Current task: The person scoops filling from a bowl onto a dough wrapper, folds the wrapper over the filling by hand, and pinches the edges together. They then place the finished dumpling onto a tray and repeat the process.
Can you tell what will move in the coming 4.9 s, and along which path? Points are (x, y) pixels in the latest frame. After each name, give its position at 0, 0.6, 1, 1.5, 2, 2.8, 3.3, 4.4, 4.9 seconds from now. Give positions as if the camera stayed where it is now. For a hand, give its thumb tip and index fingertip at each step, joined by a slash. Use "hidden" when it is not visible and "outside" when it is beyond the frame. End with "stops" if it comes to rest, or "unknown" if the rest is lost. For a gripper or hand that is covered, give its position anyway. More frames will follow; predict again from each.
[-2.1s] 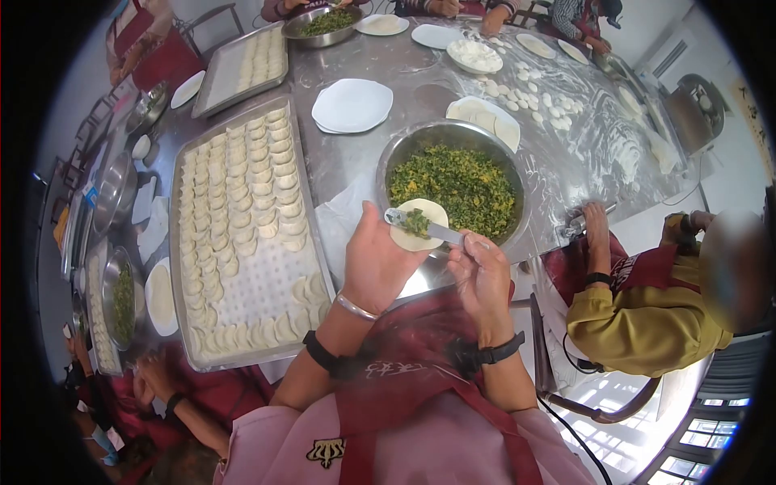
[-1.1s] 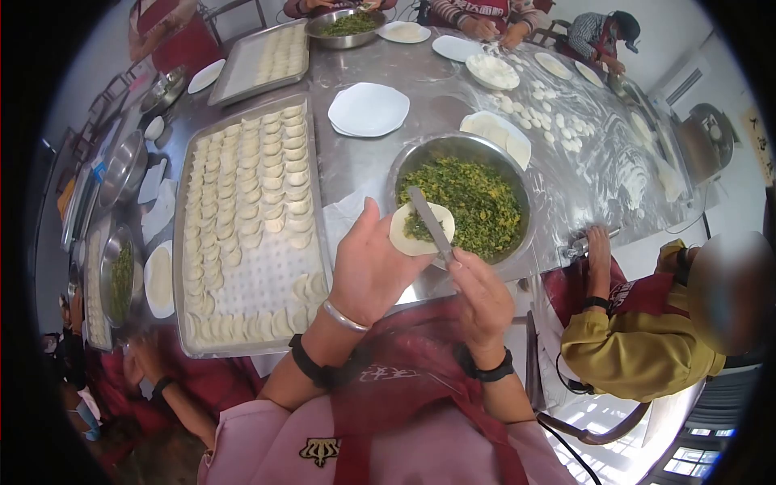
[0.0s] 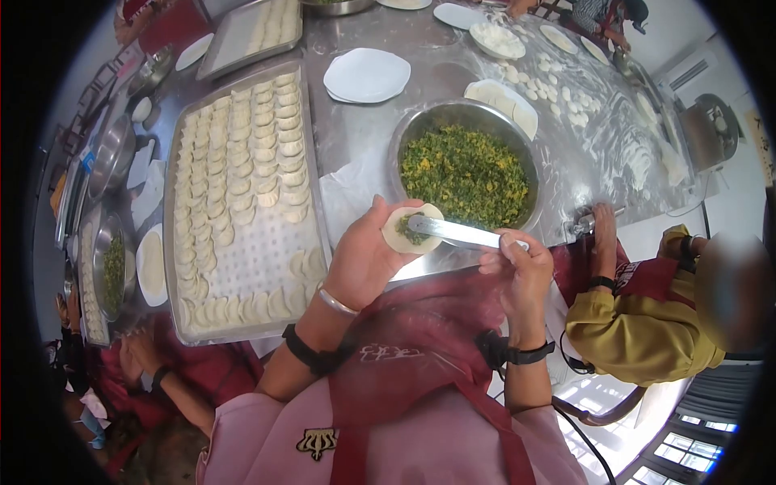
flat metal filling spatula: (463, 234) (512, 227) (467, 246) stops
round dough dumpling wrapper: (412, 228) (411, 230) (424, 232) (435, 238) (433, 227) (433, 224) (436, 230) (434, 245) (430, 255)
left hand: (374, 197)/(420, 202) (377, 203)/(418, 207) (388, 203)/(427, 207) (443, 251)/(448, 222) (432, 231)/(435, 203) (427, 236)/(429, 207) (427, 240)/(430, 210) (423, 251)/(426, 217) (415, 254)/(427, 222)
right hand: (507, 235)/(496, 230) (537, 239)/(531, 231) (464, 254)/(470, 234) (453, 248)/(455, 235) (450, 234)/(462, 206) (449, 236)/(454, 220) (442, 242)/(451, 210) (433, 256)/(439, 226) (434, 257)/(433, 236)

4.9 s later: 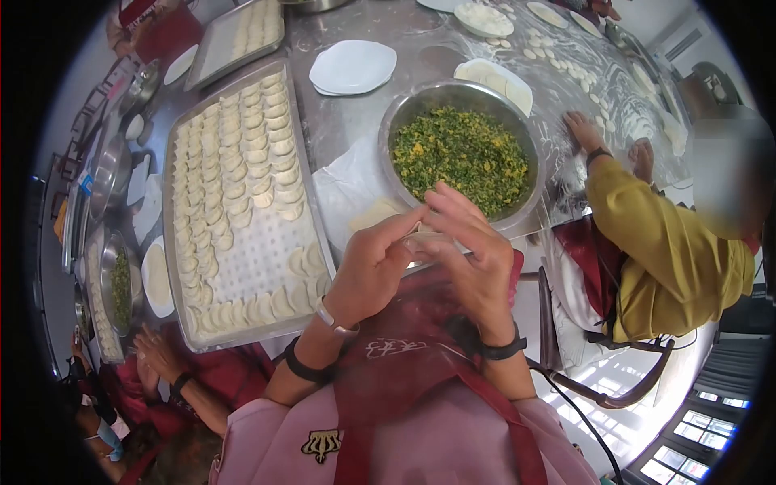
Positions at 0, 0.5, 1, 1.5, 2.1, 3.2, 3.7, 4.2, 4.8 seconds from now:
round dough dumpling wrapper: (424, 240) (414, 223) (418, 232) (415, 234) (423, 252) (422, 266) (412, 248) (403, 246) (404, 250)
left hand: (408, 241)/(419, 206) (412, 236)/(413, 204) (415, 242)/(420, 210) (418, 243)/(419, 204) (420, 255)/(415, 199) (413, 266)/(418, 212) (410, 265)/(414, 222) (409, 258)/(408, 218) (386, 243)/(412, 216)
right hand: (429, 242)/(424, 221) (428, 235)/(432, 217) (432, 241)/(433, 219) (425, 242)/(423, 227) (418, 249)/(417, 225) (404, 264)/(403, 247) (397, 256)/(397, 231) (399, 252)/(394, 226) (396, 248)/(395, 208)

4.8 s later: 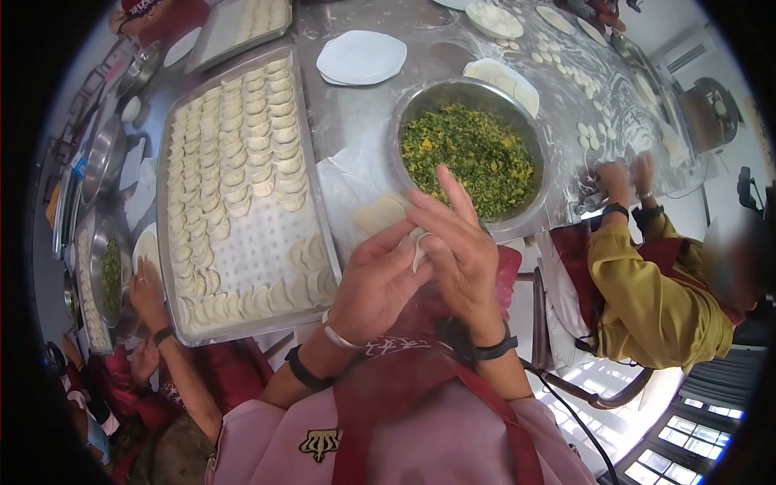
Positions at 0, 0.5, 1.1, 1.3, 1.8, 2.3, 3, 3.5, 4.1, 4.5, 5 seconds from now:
round dough dumpling wrapper: (420, 247) (420, 243) (417, 254) (425, 259) hidden hidden hidden hidden hidden (452, 302) (311, 265)
left hand: (403, 239)/(427, 213) (407, 243)/(429, 205) (394, 232)/(437, 216) (389, 238)/(434, 228) (407, 246)/(439, 251) (423, 257)/(457, 266) (438, 296)/(470, 304) (439, 295)/(460, 292) (441, 296)/(470, 289) (434, 288)/(458, 275) (319, 269)/(315, 243)
right hand: (413, 245)/(413, 204) (433, 236)/(434, 221) (426, 250)/(424, 237) (427, 260)/(421, 245) (449, 301)/(445, 301) (437, 318)/(436, 312) (444, 311)/(448, 301) (443, 316)/(443, 313) (449, 313)/(456, 292) (444, 299)/(456, 266) (445, 294)/(439, 279)

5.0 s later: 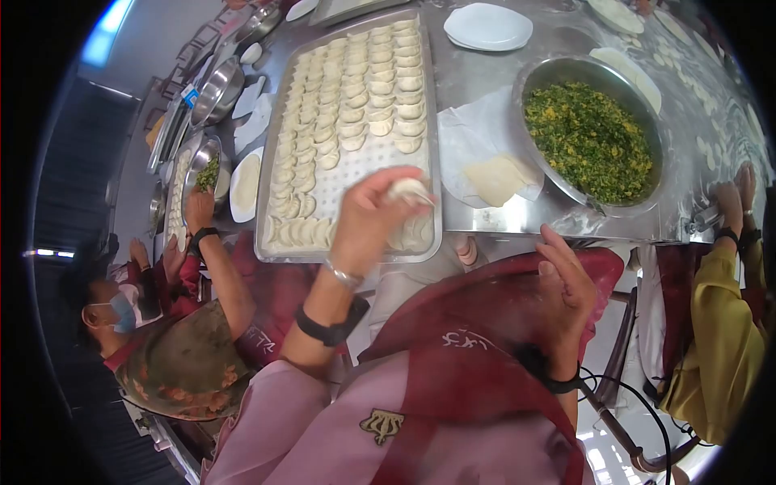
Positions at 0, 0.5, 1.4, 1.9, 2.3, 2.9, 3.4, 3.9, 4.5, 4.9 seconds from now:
round dough dumpling wrapper: (410, 192) (378, 188) (381, 196) stops
round dough dumpling wrapper: (495, 181) (495, 181) (495, 181) (490, 188) (505, 207) (510, 238) (516, 238) (508, 232) (506, 235) (504, 245)
round dough dumpling wrapper: (517, 173) (517, 173) (517, 173) (505, 184) (520, 203) (523, 222) (528, 226) (511, 239) (509, 241) (510, 245)
left hand: (417, 198)/(420, 174) (376, 190)/(373, 182) (374, 197)/(371, 176) (492, 253)/(497, 241) (496, 235)/(480, 195) (497, 243)/(508, 232) (500, 256)/(513, 239) (502, 247)/(503, 230) (488, 236)/(492, 223) (507, 257)/(507, 232)
right hand: (543, 263)/(541, 244) (539, 262)/(537, 247) (514, 196)/(525, 163) (511, 201)/(516, 179) (516, 207)/(511, 200) (536, 215)/(532, 212) (536, 235)/(534, 229) (506, 259)/(512, 229) (512, 254)/(507, 241) (514, 255)/(508, 242)

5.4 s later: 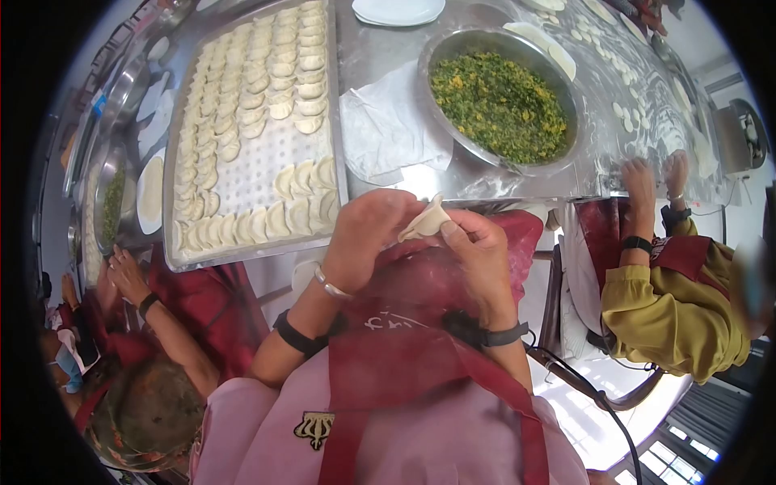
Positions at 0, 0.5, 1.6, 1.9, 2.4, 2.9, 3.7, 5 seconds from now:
flat metal filling spatula: (506, 164) (506, 164) (509, 166) (504, 151) (551, 121) (522, 111) (507, 102) (511, 124)
round dough dumpling wrapper: (424, 221) (405, 205) (380, 147) (432, 145) (429, 130) (428, 119) (423, 95) (460, 107)
round dough dumpling wrapper: (432, 218) (444, 210) (461, 102) stops
left hand: (395, 198)/(414, 200) (380, 192)/(402, 190) (349, 138)/(379, 126) (412, 128)/(441, 123) (408, 118)/(438, 110) (411, 107)/(435, 99) (407, 79)/(431, 74) (432, 74)/(470, 85)
right hand: (442, 223)/(432, 214) (471, 221)/(454, 207) (505, 192)/(509, 182) (498, 170)/(504, 149) (569, 123)/(567, 122) (530, 106)/(523, 107) (536, 110)/(524, 105) (552, 128)/(540, 124)

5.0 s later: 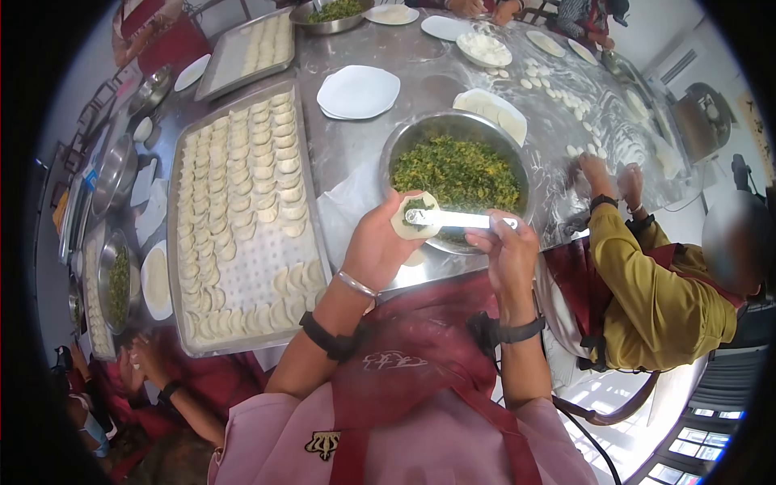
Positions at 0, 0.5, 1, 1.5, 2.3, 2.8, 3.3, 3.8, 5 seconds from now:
flat metal filling spatula: (461, 219) (457, 221) (482, 223) (442, 246) hidden hidden hidden hidden hidden
round dough dumpling wrapper: (416, 216) (412, 227) (405, 227) (411, 231) (420, 241) (413, 232) (418, 228) (410, 236) (404, 256)
left hand: (389, 191)/(423, 193) (387, 202)/(419, 203) (382, 207)/(412, 206) (388, 210)/(418, 209) (432, 250)/(430, 226) (412, 236)/(415, 209) (410, 239)/(408, 210) (409, 244)/(411, 216) (395, 257)/(402, 230)
right hand: (497, 216)/(487, 212) (497, 212)/(486, 210) (518, 223)/(510, 218) (447, 259)/(449, 240) (435, 241)/(438, 231) (435, 242)/(447, 218) (426, 241)/(434, 221) (424, 244)/(429, 224) (408, 260)/(407, 240)

